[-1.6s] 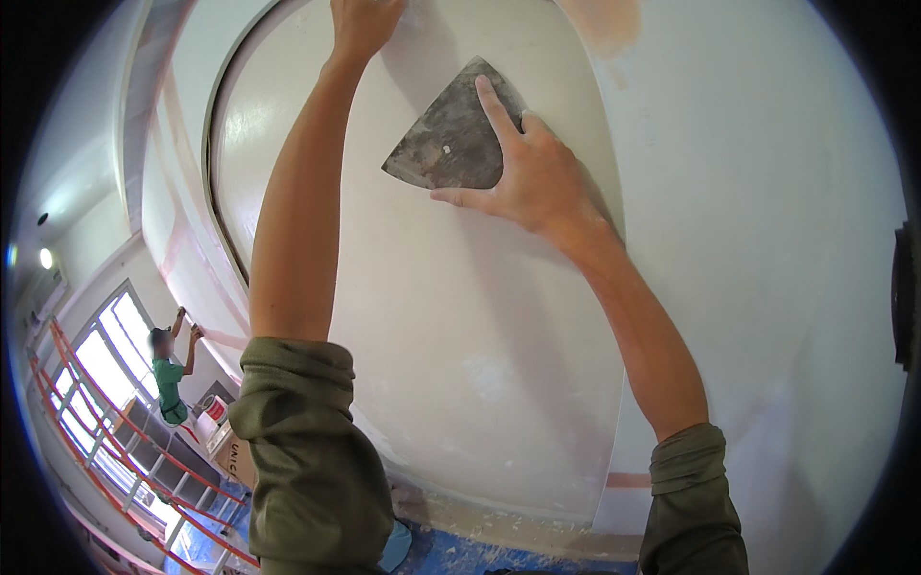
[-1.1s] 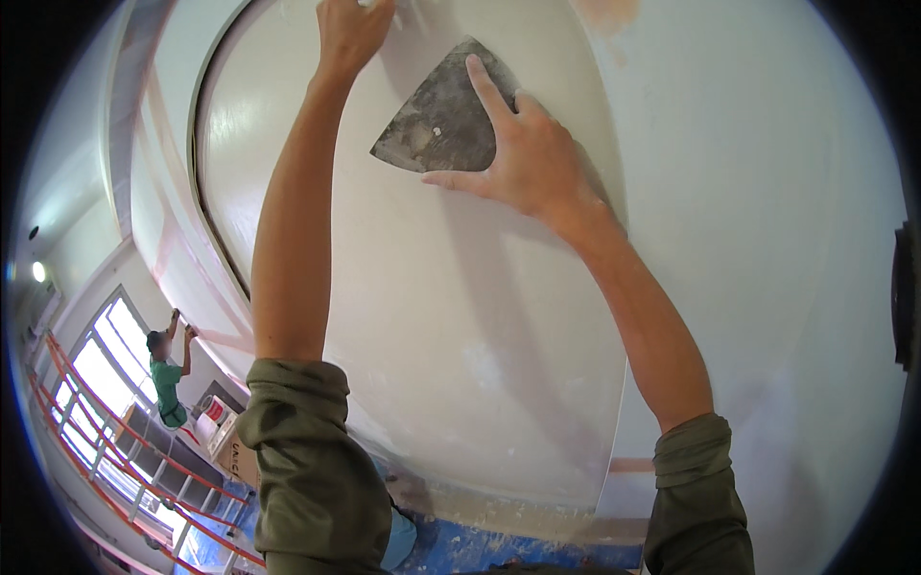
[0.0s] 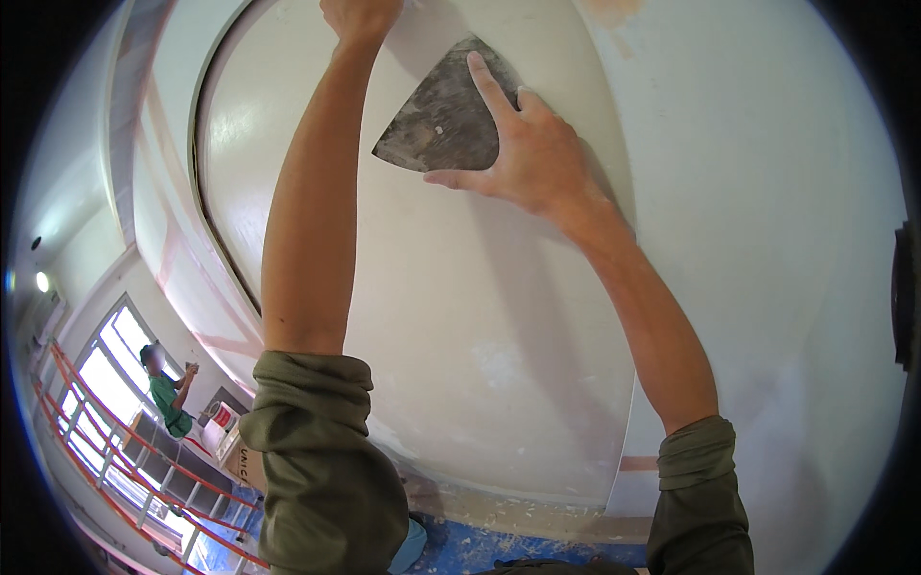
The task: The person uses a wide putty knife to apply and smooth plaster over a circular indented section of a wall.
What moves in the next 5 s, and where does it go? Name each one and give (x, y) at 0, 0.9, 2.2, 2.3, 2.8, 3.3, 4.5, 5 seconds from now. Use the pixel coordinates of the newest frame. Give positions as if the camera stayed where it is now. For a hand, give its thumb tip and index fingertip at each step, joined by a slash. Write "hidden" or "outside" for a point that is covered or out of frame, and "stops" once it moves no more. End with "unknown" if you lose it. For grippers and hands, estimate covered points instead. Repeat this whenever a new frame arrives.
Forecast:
wide metal putty knife with blue handle: (462, 124) (453, 112) (450, 101) stops
right hand: (432, 189)/(479, 63) (423, 180)/(471, 50) (417, 172)/(464, 43) (416, 171)/(462, 41) (415, 173)/(460, 44) (412, 168)/(458, 40) (416, 160)/(459, 31) (416, 163)/(456, 40)

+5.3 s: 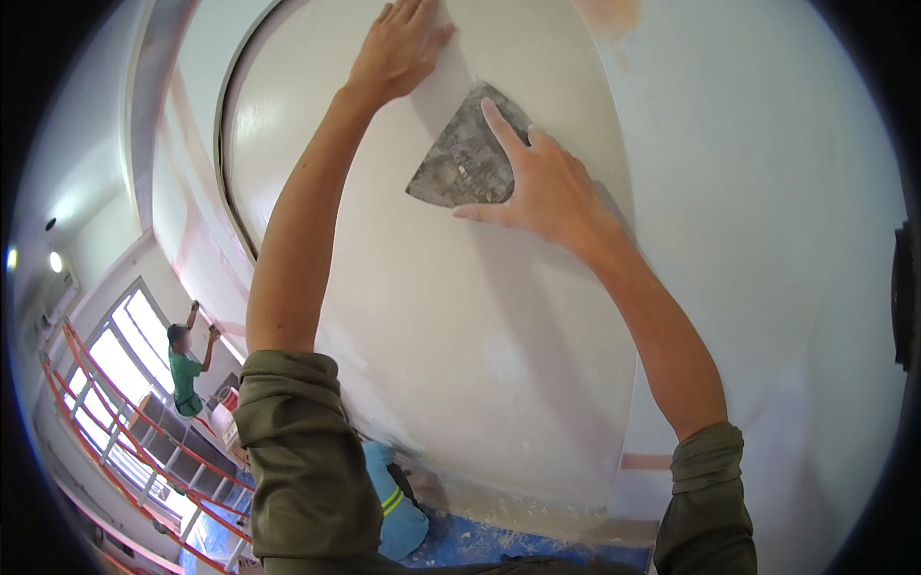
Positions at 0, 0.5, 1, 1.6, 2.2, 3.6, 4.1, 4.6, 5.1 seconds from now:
wide metal putty knife with blue handle: (482, 161) (546, 280) (559, 203) (506, 86) (515, 85) (509, 77) (509, 66) stops
left hand: (445, 26)/outside (467, 86)/(467, 61) (485, 407)/(489, 406) (479, 496)/(478, 495) (477, 82)/(489, 86) (467, 61)/(474, 64) stops
right hand: (464, 218)/(493, 109) (538, 322)/(552, 233) (533, 242)/(577, 153) (463, 87)/(511, 37) (502, 45)/(547, 35) (482, 27)/(491, 43) (503, 17)/(525, 26) (507, 13)/(529, 21) (509, 16)/(533, 26)

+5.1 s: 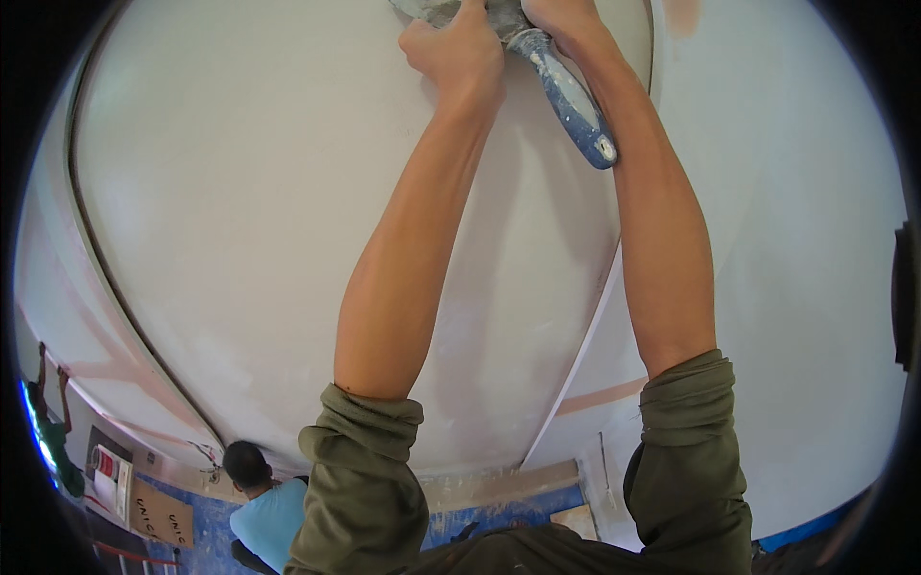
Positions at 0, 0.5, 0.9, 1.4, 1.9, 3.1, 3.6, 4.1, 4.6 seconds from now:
wide metal putty knife with blue handle: (511, 26) (504, 53) (552, 50) (606, 111) (552, 44) (533, 3) (529, 6) outside outside
left hand: outside (469, 7)/(463, 24) (476, 8)/(455, 0) (547, 17)/outside (473, 81)/(522, 6) (487, 22)/outside (488, 13)/outside (472, 1)/outside outside
right hand: outside outside/(540, 4) (560, 59)/(580, 39) (592, 137)/(615, 98) (542, 54)/(586, 16) (522, 2)/outside outside outside outside

